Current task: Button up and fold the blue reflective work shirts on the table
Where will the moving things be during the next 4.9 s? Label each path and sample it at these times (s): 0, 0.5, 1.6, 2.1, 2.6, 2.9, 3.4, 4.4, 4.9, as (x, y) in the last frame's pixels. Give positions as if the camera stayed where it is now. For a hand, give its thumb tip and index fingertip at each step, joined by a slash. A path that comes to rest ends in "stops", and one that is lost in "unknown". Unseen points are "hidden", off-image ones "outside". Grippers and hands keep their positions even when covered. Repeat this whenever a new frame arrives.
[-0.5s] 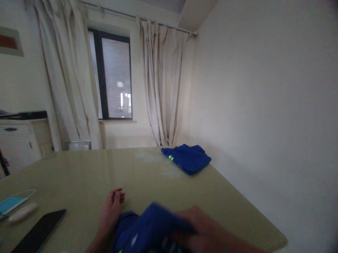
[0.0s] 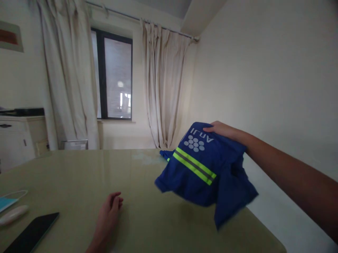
blue reflective work shirt: (206, 169) (185, 162) (185, 162) (185, 162) (185, 162) (185, 162) (185, 162) (181, 162) (167, 184)
left hand: (120, 195)/(120, 194) (119, 194)/(120, 194) (144, 193)/(147, 189) (145, 194)/(148, 198) (140, 196)/(144, 205) (142, 198)/(143, 206) (140, 198)/(143, 204) (135, 187)/(134, 193) (141, 197)/(139, 190)
right hand: (202, 127)/(205, 131) (157, 177)/(158, 174) (138, 214)/(133, 205) (137, 217)/(132, 204) (132, 226)/(125, 210) (131, 228)/(126, 216) (129, 228)/(123, 216) (172, 174)/(174, 178) (162, 191)/(152, 193)

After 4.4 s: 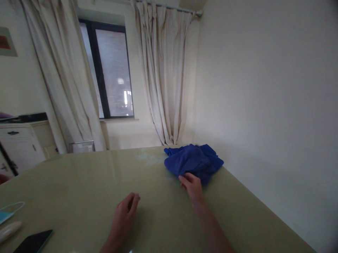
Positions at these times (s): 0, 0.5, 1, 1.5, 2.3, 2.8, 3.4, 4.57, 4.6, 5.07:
blue reflective work shirt: (190, 163) (175, 192) (154, 202) (165, 211) (150, 195) (152, 204) (151, 206) (141, 204) (139, 205) (144, 213)
left hand: (138, 195)/(138, 201) (145, 205)/(144, 196) unknown
right hand: (180, 178)/(183, 181) (168, 205)/(157, 205) (168, 189)/(170, 181) (175, 193)/(175, 187) (167, 186)/(167, 177) (184, 183)/(170, 182) (170, 192)/(174, 181) unknown

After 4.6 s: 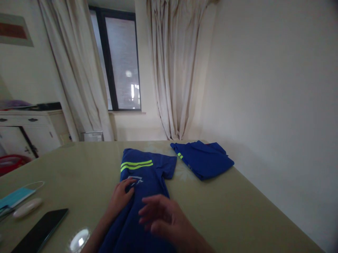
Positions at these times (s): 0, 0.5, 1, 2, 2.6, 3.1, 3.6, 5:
blue reflective work shirt: (145, 195) (150, 204) (153, 204) (171, 190) (171, 199) (162, 211) (164, 201) (154, 187)
left hand: (132, 187)/(135, 180) (130, 215)/(144, 193) (155, 195)/(154, 184) (103, 175)/(99, 171) (142, 194)/(144, 192) (104, 237)/(109, 225) (160, 207)/(160, 190) (143, 185)/(145, 175)
right hand: (155, 207)/(151, 195) (162, 190)/(163, 183) (162, 197)/(157, 182) (205, 171)/(209, 168) (202, 173)/(215, 168) (205, 182)/(217, 170) (168, 208)/(169, 191) (139, 238)/(143, 222)

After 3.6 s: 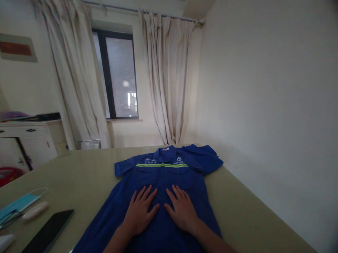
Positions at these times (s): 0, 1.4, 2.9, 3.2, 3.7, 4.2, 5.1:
blue reflective work shirt: (161, 198) (153, 187) (152, 182) (153, 182) (152, 183) (153, 182) (151, 186)
left hand: (158, 204)/(158, 189) (142, 186)/(144, 177) (153, 190)/(153, 197) (153, 188)/(151, 197) (153, 189)/(152, 195) (153, 191)/(152, 197) (148, 186)/(147, 194)
right hand: (165, 204)/(166, 189) (140, 229)/(143, 216) (152, 199)/(152, 203) (152, 196)/(153, 201) (153, 197)/(152, 200) (154, 200)/(152, 203) (154, 203)/(149, 199)

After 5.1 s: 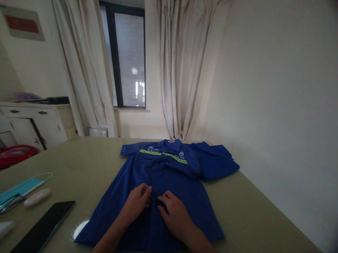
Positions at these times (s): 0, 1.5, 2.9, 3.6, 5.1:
blue reflective work shirt: (157, 187) (158, 192) (159, 194) (160, 196) (155, 198)
left hand: (154, 187)/(152, 194) (162, 192)/(161, 197) (160, 193)/(159, 193) (157, 195)/(164, 195) (157, 182)/(156, 187)
right hand: (160, 208)/(154, 201) (161, 197)/(161, 204) (163, 198)/(162, 201) (169, 196)/(164, 186) (161, 192)/(158, 194)

